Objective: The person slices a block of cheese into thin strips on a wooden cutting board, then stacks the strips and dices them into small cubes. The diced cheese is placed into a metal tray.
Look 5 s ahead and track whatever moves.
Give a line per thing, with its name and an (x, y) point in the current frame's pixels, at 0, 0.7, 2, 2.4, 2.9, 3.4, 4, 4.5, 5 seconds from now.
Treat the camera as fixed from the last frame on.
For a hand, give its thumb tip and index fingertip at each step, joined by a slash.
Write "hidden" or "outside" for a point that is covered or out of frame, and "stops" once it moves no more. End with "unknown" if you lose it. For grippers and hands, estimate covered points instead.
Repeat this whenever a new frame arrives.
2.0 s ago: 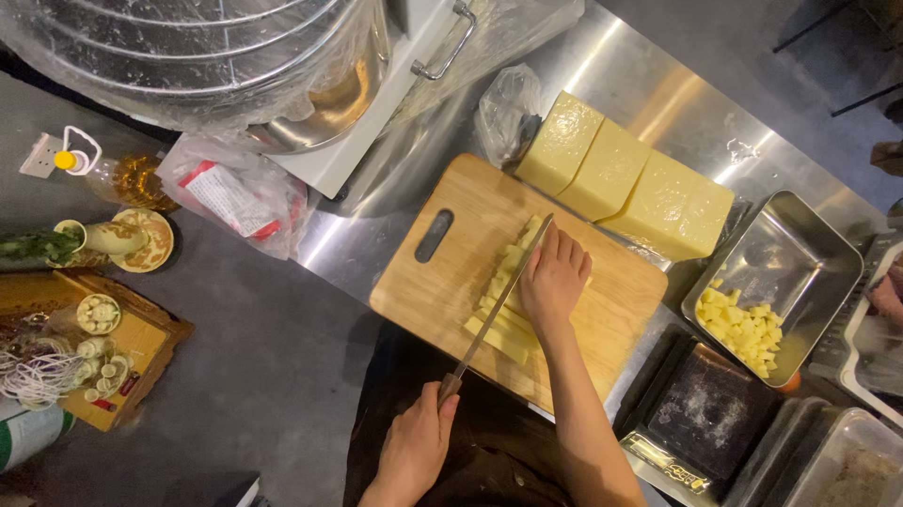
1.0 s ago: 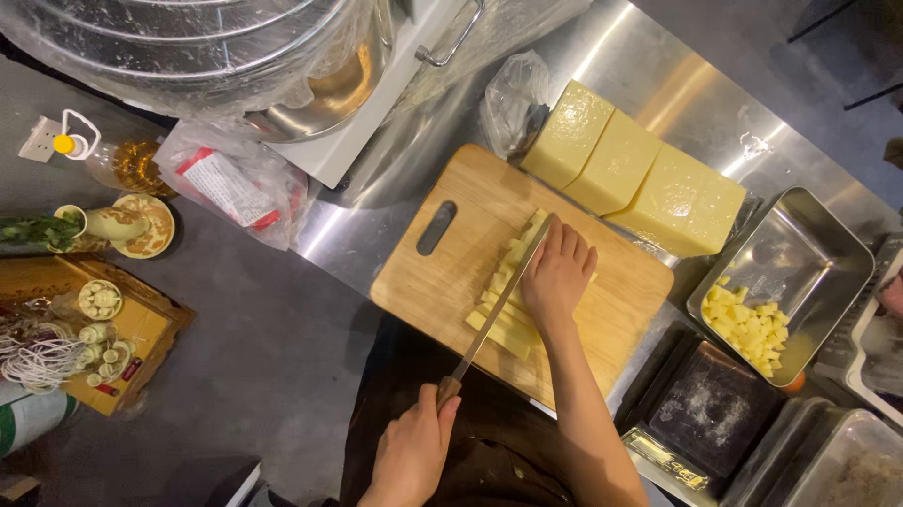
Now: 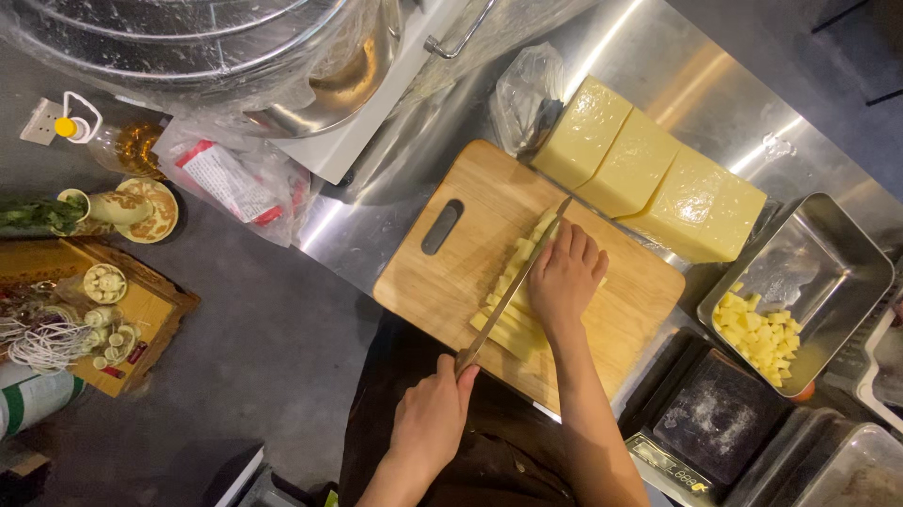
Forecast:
long kitchen knife with wooden handle: (508, 294) (504, 296) (497, 298) (497, 298) (497, 297) (488, 305) (485, 313) (446, 326) (468, 321)
left hand: (473, 369)/(451, 384) (467, 372)/(446, 386) (461, 372)/(441, 382) (458, 371)/(441, 378) (455, 368)/(440, 372) (444, 381)/(432, 386) (439, 393)/(427, 397) (395, 410)/(389, 416) (411, 402)/(403, 410)
right hand: (549, 243)/(563, 220) (548, 242)/(562, 220) (503, 328)/(553, 220) (501, 320)/(553, 219) (488, 344)/(530, 243) (486, 332)/(525, 249) (487, 330)/(527, 250) (481, 333)/(524, 253) (477, 336)/(536, 258)

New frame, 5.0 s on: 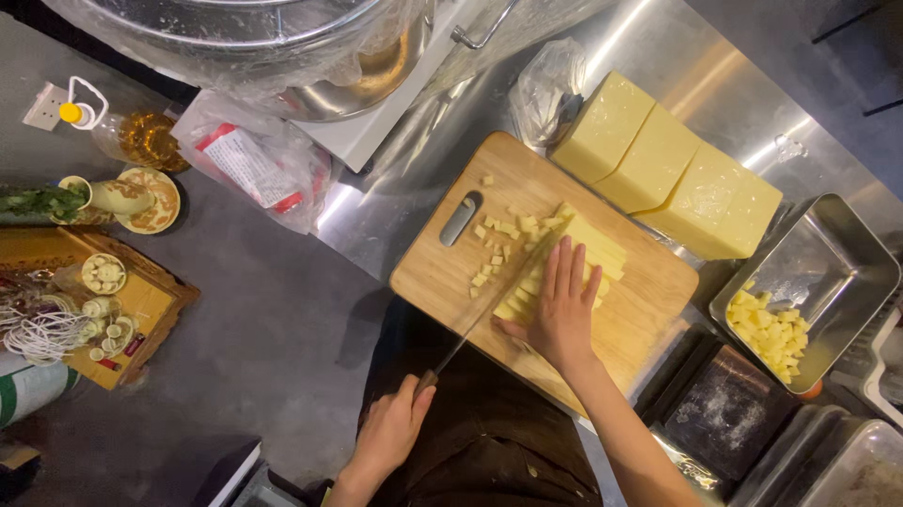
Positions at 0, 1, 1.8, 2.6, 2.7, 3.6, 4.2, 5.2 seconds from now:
long kitchen knife with wooden handle: (487, 310) (511, 294) (530, 300) (544, 280) (537, 289) (546, 297) (554, 292) (535, 299)
left hand: (429, 389)/(420, 397) (458, 375)/(445, 380) (484, 382)/(463, 396) (501, 359)/(479, 368) (494, 370)/(472, 381) (511, 380)/(482, 395) (521, 368)/(492, 381) (494, 382)/(470, 392)
right hand: (496, 325)/(560, 249) (501, 338)/(576, 247) (507, 328)/(574, 253) (512, 327)/(573, 251) (511, 325)/(573, 252) (509, 324)/(579, 250) (507, 324)/(584, 250) (514, 317)/(585, 243)

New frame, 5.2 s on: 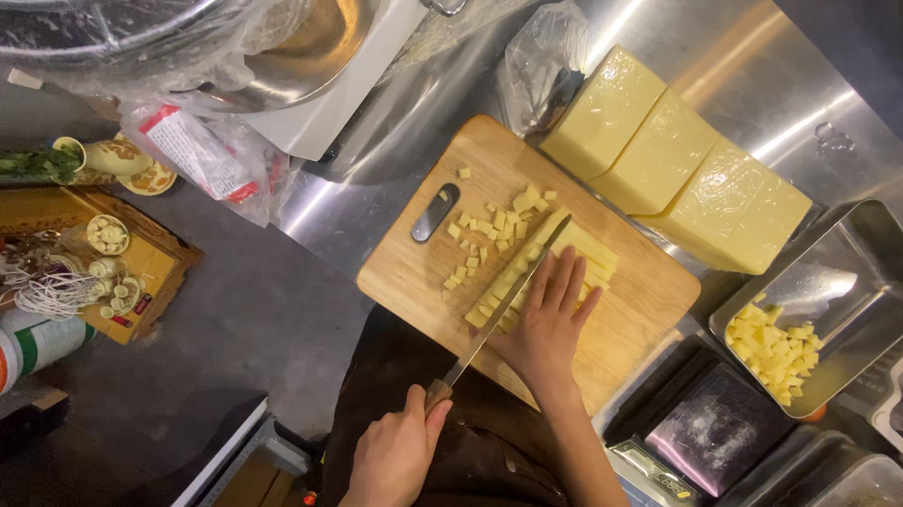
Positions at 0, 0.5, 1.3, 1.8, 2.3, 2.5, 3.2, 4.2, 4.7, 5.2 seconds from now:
long kitchen knife with wooden handle: (498, 313) (502, 300) (503, 289) (494, 294) (492, 295) (490, 296) (477, 312) (426, 371) (420, 381) (441, 358)
left hand: (444, 404)/(421, 410) (447, 379)/(425, 389) (444, 371)/(429, 361) (440, 361)/(426, 372) (434, 364)/(422, 378) (435, 366)/(420, 382) (416, 390)/(406, 402) (364, 450)/(353, 457) (347, 461)/(333, 450) (363, 444)/(354, 441)
right hand: (474, 331)/(553, 255) (480, 332)/(553, 257) (389, 336)/(377, 283) (461, 343)/(486, 284) (472, 331)/(508, 277) (471, 331)/(507, 276) (476, 334)/(507, 276) (473, 332)/(515, 277) (469, 337)/(518, 279) (481, 341)/(539, 289)

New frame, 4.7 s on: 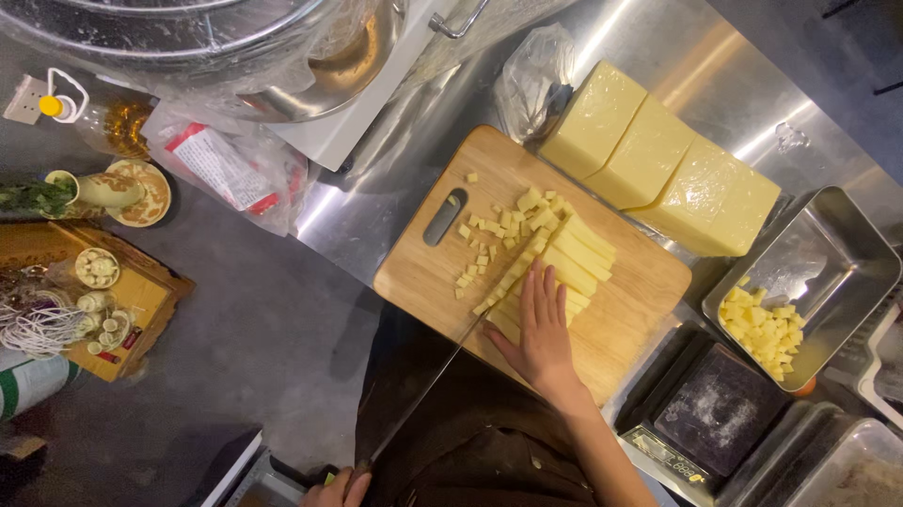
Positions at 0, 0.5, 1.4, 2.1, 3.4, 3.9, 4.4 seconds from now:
long kitchen knife with wooden handle: (430, 386) (452, 360) (464, 326) (500, 293) (503, 293) (476, 334) (460, 345)
left hand: (366, 471)/(348, 462) (383, 449)/(372, 449) (415, 404)/(409, 416) (457, 372)/(438, 405) (466, 366)/(443, 397) (425, 423)/(407, 455) (412, 421)/(397, 437)
right hand: (488, 329)/(534, 269) (500, 331)/(555, 275) (504, 326)/(554, 272) (545, 242)/(588, 192) (546, 243)/(587, 187) (543, 246)/(583, 191) (544, 245)/(576, 196)

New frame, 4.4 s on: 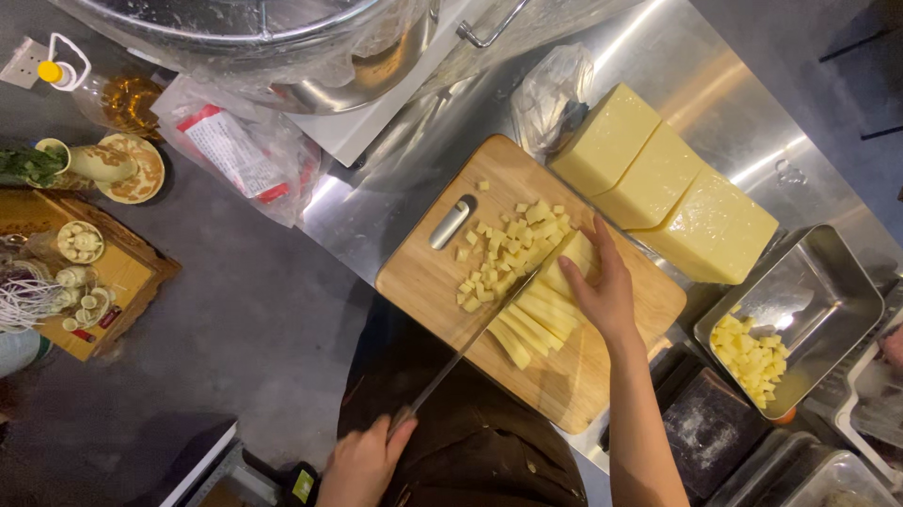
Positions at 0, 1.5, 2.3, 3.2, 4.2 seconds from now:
long kitchen knife with wooden handle: (463, 351) (535, 322) stops
left hand: (410, 423)/(391, 437) (486, 398)/(456, 421) (481, 403)/(452, 425) (486, 400)/(454, 422) (480, 393)/(452, 415)
right hand: (561, 261)/(597, 217) (581, 280)/(605, 250) (577, 278)/(601, 247) (578, 277)/(600, 246) (552, 218)/(564, 167)

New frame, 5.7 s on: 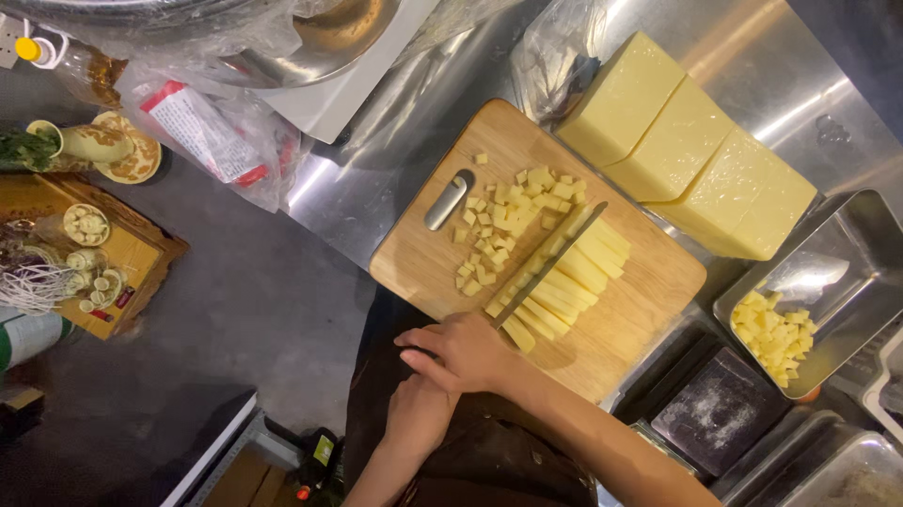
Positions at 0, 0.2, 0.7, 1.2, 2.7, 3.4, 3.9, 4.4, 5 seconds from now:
long kitchen knife with wooden handle: (521, 294) (524, 294) (517, 293) (518, 286) (513, 290) (512, 289) (510, 290) (507, 295) (492, 289)
left hand: (461, 378)/(444, 382) (470, 375)/(450, 366) (470, 369)/(449, 362) (470, 363)/(449, 356) (466, 358)/(444, 369) (464, 355)/(443, 366) (461, 357)/(441, 369) (458, 361)/(439, 371) (435, 348)/(420, 359)
right hand: (407, 356)/(401, 344) (413, 338)/(424, 325) (412, 343)/(442, 337) (413, 337)/(446, 332) (490, 344)/(538, 291) (494, 326)/(545, 273) stops

